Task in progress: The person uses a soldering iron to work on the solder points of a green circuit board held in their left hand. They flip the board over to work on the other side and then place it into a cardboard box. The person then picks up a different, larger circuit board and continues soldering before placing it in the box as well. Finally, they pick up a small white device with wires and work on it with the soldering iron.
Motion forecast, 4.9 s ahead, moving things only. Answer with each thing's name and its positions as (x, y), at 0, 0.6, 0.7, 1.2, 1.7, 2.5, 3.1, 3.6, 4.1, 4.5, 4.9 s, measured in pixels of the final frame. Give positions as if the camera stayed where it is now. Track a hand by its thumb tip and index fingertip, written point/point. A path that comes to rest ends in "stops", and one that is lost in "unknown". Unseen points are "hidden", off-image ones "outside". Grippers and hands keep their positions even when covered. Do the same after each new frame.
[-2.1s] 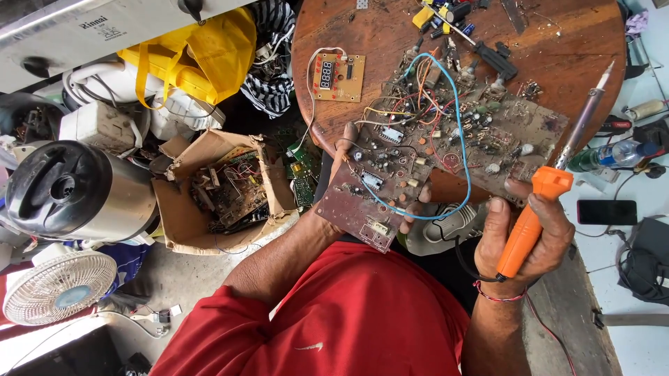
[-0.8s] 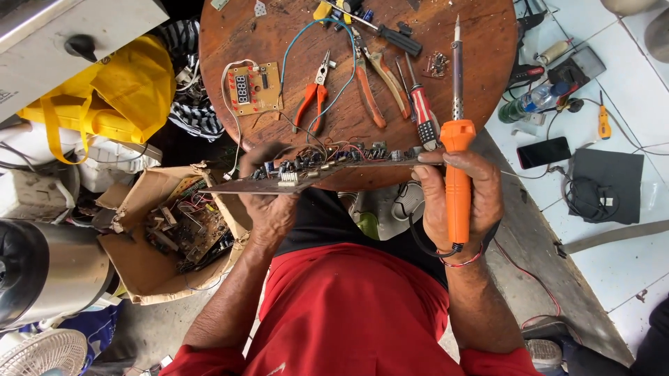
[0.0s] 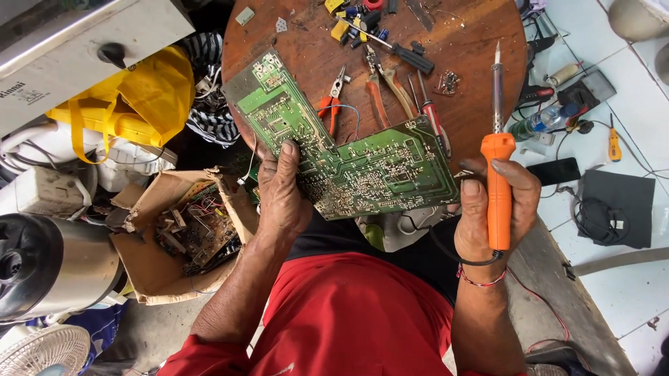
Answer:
L-shaped green and brown circuit board: (350, 172) (311, 141) (329, 137) (350, 150) (334, 148) (318, 140) (311, 142) (354, 159) (363, 159) (416, 198) (431, 209)
orange-handled soldering iron: (498, 153) (410, 208) (397, 203) (367, 169) (383, 169) (389, 195) (383, 199) (502, 149) (524, 147) (534, 118) (499, 121)
left hand: (295, 133)/(284, 122) (278, 76)/(315, 85) (264, 80)/(301, 88) (269, 80)/(303, 84) (287, 74)/(320, 77) (280, 81)/(266, 69) (251, 106)/(294, 103) (289, 140)/(289, 127) (331, 164)/(328, 157) (380, 371)/(417, 324) (445, 299)/(426, 179)
right hand: (473, 179)/(499, 167) (370, 238)/(400, 230) (364, 234)/(387, 227) (334, 202)/(350, 193) (349, 211)/(377, 186) (339, 232)/(379, 215) (348, 219)/(369, 219) (466, 176)/(497, 172) (498, 177)/(536, 170) (504, 163)/(538, 147) (483, 167)/(513, 149)

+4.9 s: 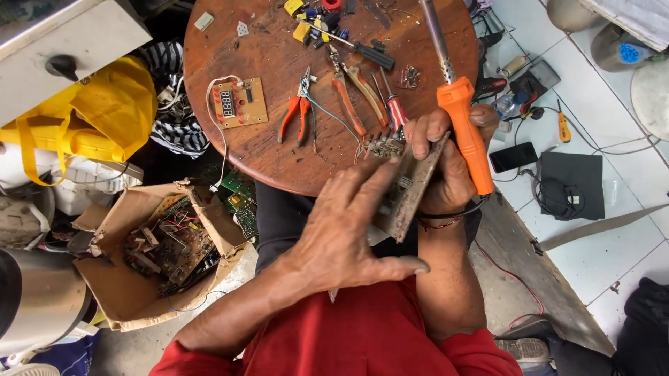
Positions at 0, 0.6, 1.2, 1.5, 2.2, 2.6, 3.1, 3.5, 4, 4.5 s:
L-shaped green and brown circuit board: (402, 188) (361, 167) (351, 201) (353, 206) (342, 236) (340, 237) (342, 237) (342, 240) stops
orange-handled soldering iron: (456, 99) (422, 81) (396, 231) (393, 235) (433, 232) (430, 235) (428, 234) (429, 234) (443, 227) (446, 225)
left hand: (423, 273)/(395, 160) (340, 179)/(349, 157) (271, 142)/(313, 136) (268, 144)/(301, 130) (286, 153)/(299, 146) (289, 152)/(343, 161) (290, 153)/(329, 143) (294, 153)/(341, 153) (293, 157)/(341, 179) (297, 161)/(342, 179)
right hand: (446, 144)/(470, 124) (401, 134)/(427, 104) (403, 257)/(413, 237) (397, 253)/(409, 241) (449, 261)/(462, 231) (445, 263)/(455, 236) (443, 259)/(453, 235) (445, 258)/(452, 233) (466, 247)/(466, 225) (471, 244)/(469, 219)

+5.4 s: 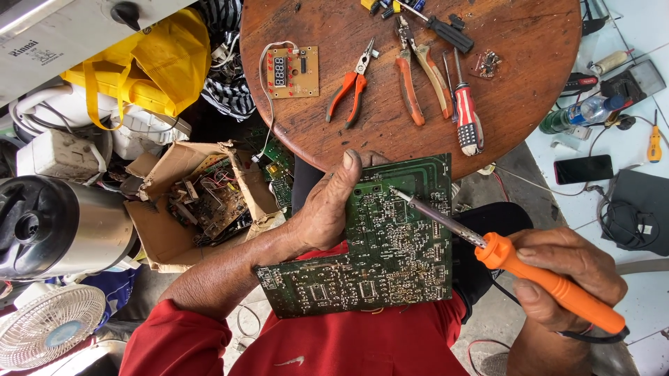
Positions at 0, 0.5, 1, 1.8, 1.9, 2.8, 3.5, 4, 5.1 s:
L-shaped green and brown circuit board: (385, 249) (387, 250) (383, 252) (381, 250) (381, 250) (380, 253) (382, 252) (377, 261) (366, 275)
orange-handled soldering iron: (498, 253) (478, 270) (480, 266) (487, 269) (486, 267) (498, 252) (502, 252) (502, 260) (489, 280)
left hand: (352, 153)/(405, 184) (343, 150)/(393, 178) (341, 150)/(387, 167) (341, 147)/(396, 181) (342, 146)/(394, 182) (350, 153)/(392, 186) (352, 155)/(392, 183) (349, 157)/(382, 196) (352, 205)/(382, 201)
right hand: (521, 281)/(526, 251) (489, 300)/(500, 279) (491, 298)/(506, 275) (499, 303)/(513, 278) (497, 300)/(512, 275) (522, 281)/(525, 249) (528, 282)/(528, 248) (528, 292)/(527, 259) (509, 310)/(509, 284)

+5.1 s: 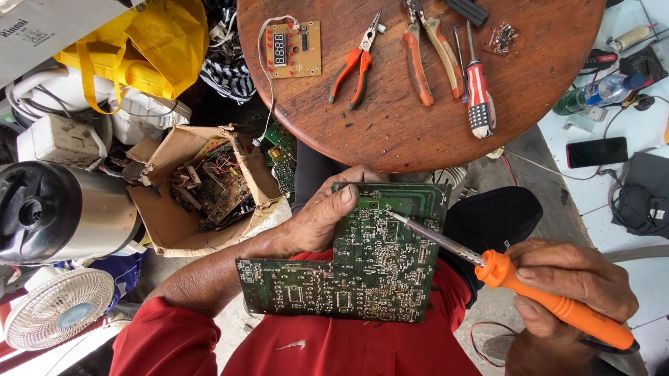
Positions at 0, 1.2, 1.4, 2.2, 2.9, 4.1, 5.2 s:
orange-handled soldering iron: (498, 270) (503, 260) (513, 251) (509, 248) (545, 272) (504, 262) (503, 259)
left hand: (354, 193)/(386, 188) (359, 178)/(381, 206) (347, 174)/(383, 215) (347, 168)/(394, 193) (347, 167)/(388, 193) (354, 170)/(395, 164) (365, 178)/(353, 207)
right hand: (518, 302)/(519, 274) (529, 284)/(527, 261) (537, 271)/(536, 248) (534, 268)/(534, 246) (571, 307)/(581, 280) (527, 291)/(529, 263) (529, 285)/(528, 258)

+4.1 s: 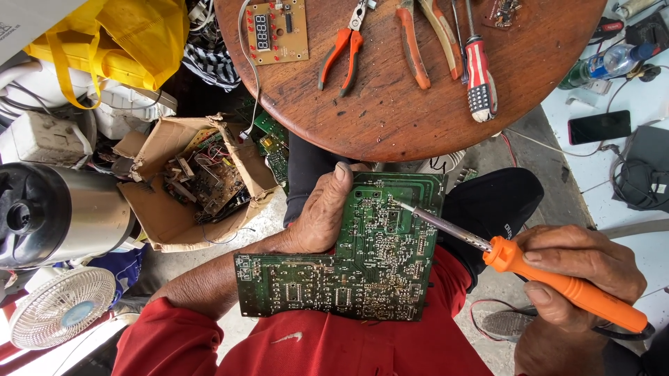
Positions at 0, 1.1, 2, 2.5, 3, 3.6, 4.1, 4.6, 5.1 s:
orange-handled soldering iron: (505, 256) (504, 252) (507, 253) (495, 199) (478, 195) (488, 202) (487, 199) stops
small grey electronic component: hidden hidden hidden hidden hidden (356, 127) (347, 129) (344, 133) (342, 132)
left hand: (344, 166)/(388, 156) (356, 173)/(345, 203) (356, 174)/(338, 207) (354, 170)/(394, 155) (316, 152)/(356, 123) (355, 137)/(356, 118) (345, 142)/(344, 125) (344, 145)/(341, 134) (342, 144)/(341, 131)
right hand: (529, 286)/(531, 256) (530, 280)/(530, 250) (533, 282)/(532, 254) (452, 252)/(492, 221) (419, 249)/(471, 221) (428, 254)/(485, 229) stops

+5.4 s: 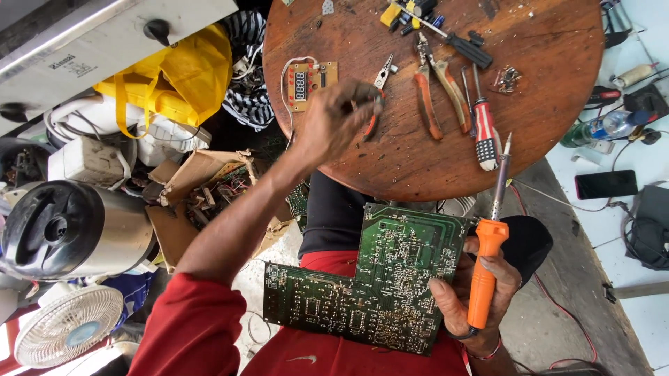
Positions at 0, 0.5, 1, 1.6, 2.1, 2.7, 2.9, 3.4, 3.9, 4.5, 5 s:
L-shaped green and brown circuit board: (389, 286) (400, 289) (400, 273) (422, 251) (479, 254) (491, 237) (475, 222) (428, 210) (420, 213) (426, 200) (428, 209)
orange-handled soldering iron: (491, 237) (510, 245) (500, 225) (534, 185) (627, 155) (647, 140) (621, 120) (535, 245) (446, 281) (447, 281) (467, 282)
left hand: (379, 105)/(373, 101) (396, 24)/(402, 30) (370, 184)/(385, 183) (407, 264)/(426, 241) (441, 282)/(468, 228) (469, 274)/(473, 233) (458, 253)/(461, 214) (392, 191)/(404, 174) (373, 199)/(385, 182) (371, 197)/(381, 183) (368, 200)/(381, 191)
right hand: (438, 287)/(483, 263) (450, 291)/(500, 271) (451, 274)/(498, 243) (470, 243)/(530, 213) (582, 237)/(647, 189) (569, 210)/(649, 177) (573, 168)/(619, 137) (507, 313)/(538, 278) (453, 314)/(466, 293) (454, 319)/(468, 291) (481, 322)/(490, 289)

